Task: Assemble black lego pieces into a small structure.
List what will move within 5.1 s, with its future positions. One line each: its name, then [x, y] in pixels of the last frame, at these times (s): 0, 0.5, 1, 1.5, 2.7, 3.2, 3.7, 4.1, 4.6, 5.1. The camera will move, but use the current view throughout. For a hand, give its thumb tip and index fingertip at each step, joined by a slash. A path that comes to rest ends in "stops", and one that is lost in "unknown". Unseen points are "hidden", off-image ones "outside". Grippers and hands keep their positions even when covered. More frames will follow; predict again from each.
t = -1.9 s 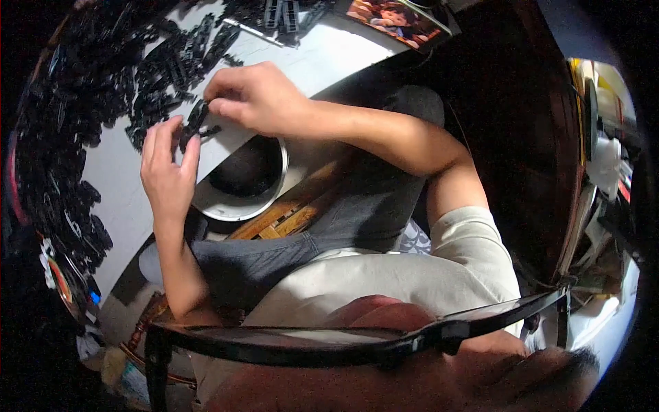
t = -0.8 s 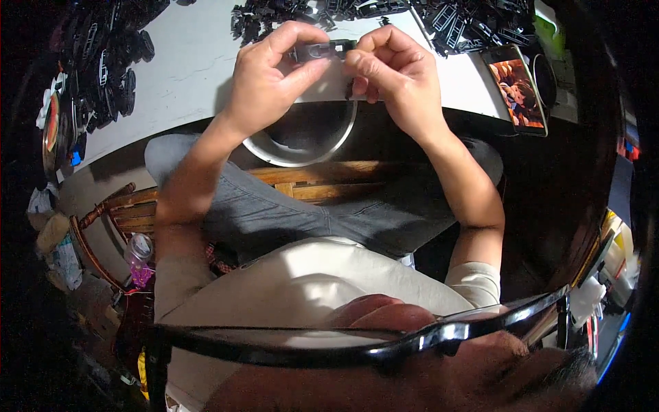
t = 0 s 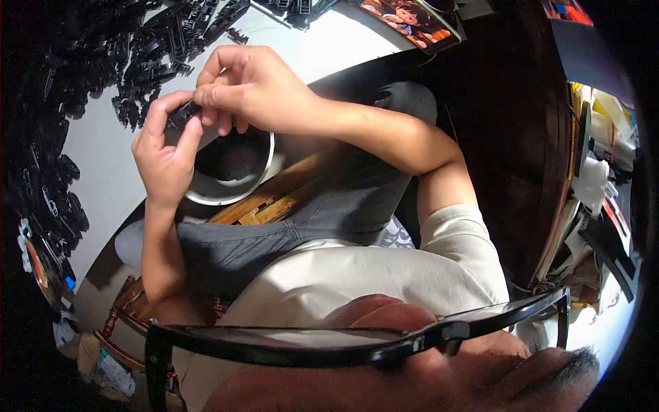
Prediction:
black oblong plastic shell: [183, 114] [178, 110] [197, 174] hidden hidden hidden hidden hidden hidden hidden
black oblong plastic shell: hidden hidden hidden [161, 71] [181, 96] [183, 102] [191, 112] [184, 113] [189, 106] [180, 112]
small black plastic insert: [215, 119] [215, 119] [215, 119] [211, 109] [190, 82] hidden hidden hidden hidden hidden
left hand: [194, 117]/[188, 96] [179, 121]/[177, 100] [118, 111]/[115, 101] [165, 83]/[155, 63] [199, 97]/[187, 75] [192, 103]/[186, 81] [202, 111]/[198, 86] [202, 112]/[199, 88] [199, 109]/[199, 79] [196, 106]/[197, 83]
right hand: [197, 95]/[203, 96] [195, 111]/[210, 88] [217, 181]/[220, 152] [238, 104]/[225, 96] [216, 70]/[208, 71] [204, 102]/[209, 86] [201, 88]/[209, 90] [203, 95]/[213, 91] [209, 87]/[209, 92] [203, 92]/[214, 81]

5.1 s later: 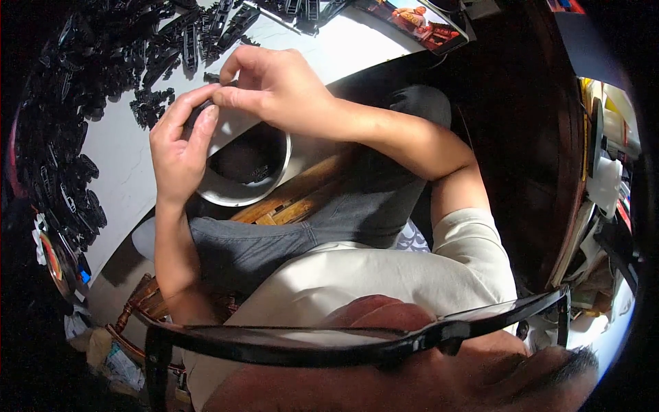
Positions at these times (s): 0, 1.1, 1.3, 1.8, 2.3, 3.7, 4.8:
black oblong plastic shell: hidden hidden hidden hidden hidden [165, 76] [208, 94]
bunch of small black pieces: [151, 106] [167, 93] [185, 80] hidden hidden hidden hidden
left hand: [212, 109]/[213, 86] [178, 97]/[150, 71] [195, 85]/[164, 59] [173, 65]/[161, 58] [158, 64]/[149, 62] [151, 100]/[147, 92] [200, 112]/[196, 95]
right hand: [219, 96]/[229, 84] [213, 111]/[201, 93] [220, 97]/[212, 82] [197, 128]/[189, 92] [185, 120]/[177, 78] [221, 72]/[215, 59] [253, 64]/[246, 49]

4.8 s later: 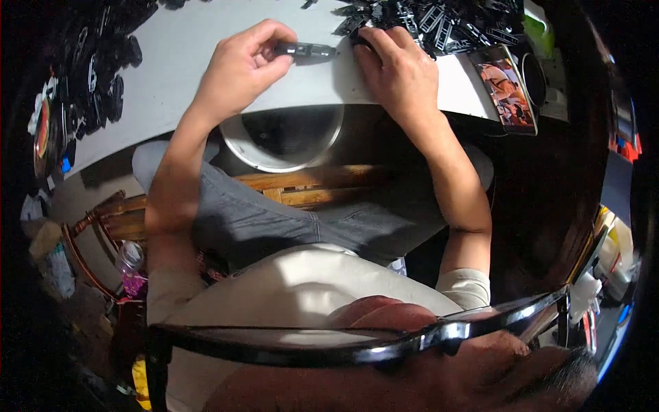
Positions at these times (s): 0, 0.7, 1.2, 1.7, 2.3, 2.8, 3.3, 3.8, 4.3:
black oblong plastic shell: [305, 50] [299, 53] [300, 51] [309, 51] [307, 65] [295, 72] [284, 111] hidden hidden
small black plastic insert: [358, 38] [360, 35] [360, 34] [341, 54] hidden hidden hidden hidden hidden
left hand: [287, 62]/[292, 44] [283, 62]/[284, 44] [284, 61]/[289, 43] [295, 65]/[303, 42] [301, 79]/[313, 59] [300, 81]/[309, 71] [286, 121]/[290, 103] [290, 123]/[293, 106] [299, 69]/[302, 43]
right hand: [360, 50]/[363, 34] [368, 49]/[369, 31] [367, 41]/[375, 32] [347, 65]/[353, 59] [337, 79]/[330, 68] [320, 86]/[324, 74] [382, 24]/[394, 29] [402, 23]/[413, 30] [352, 49]/[373, 46]

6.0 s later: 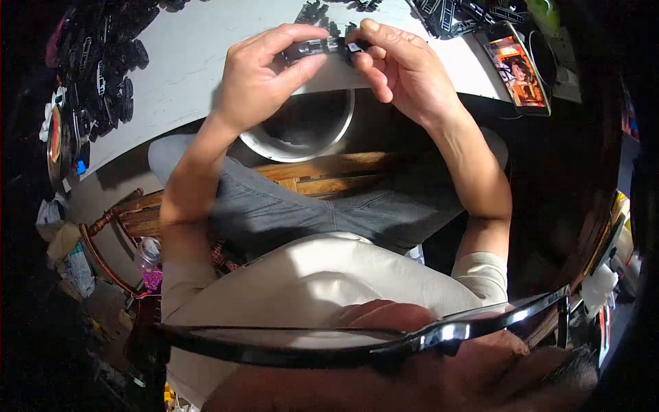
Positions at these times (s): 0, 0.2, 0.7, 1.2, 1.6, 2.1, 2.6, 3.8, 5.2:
black oblong plastic shell: hidden hidden hidden hidden hidden hidden outside [310, 38] [310, 71]
small black plastic insert: [355, 46] [340, 46] hidden hidden hidden hidden hidden hidden hidden
left hand: [319, 61]/[324, 34] [320, 61]/[327, 35] [320, 66]/[328, 41] [318, 66]/[325, 47] [304, 68]/[318, 49] [290, 121]/[289, 105] [276, 33]/outside [307, 52]/[310, 28] [315, 88]/[332, 64]
right hand: [368, 25]/[345, 41] [352, 39]/[340, 43] [339, 49]/[336, 54] [334, 52]/[341, 53] [322, 65]/[335, 58] outside [323, 15]/[333, 14] [407, 47]/[415, 37] [345, 84]/[337, 72]

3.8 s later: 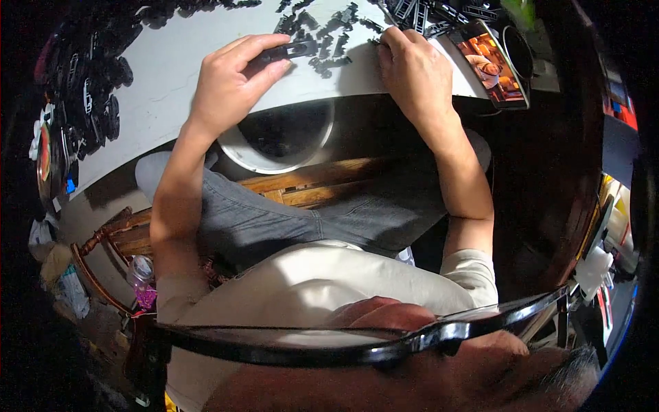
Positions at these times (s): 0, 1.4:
black oblong plastic shell: [287, 50] [288, 83]
left hand: [285, 65]/[287, 41] [294, 99]/[309, 75]
right hand: [383, 53]/[390, 43] [323, 94]/[314, 83]

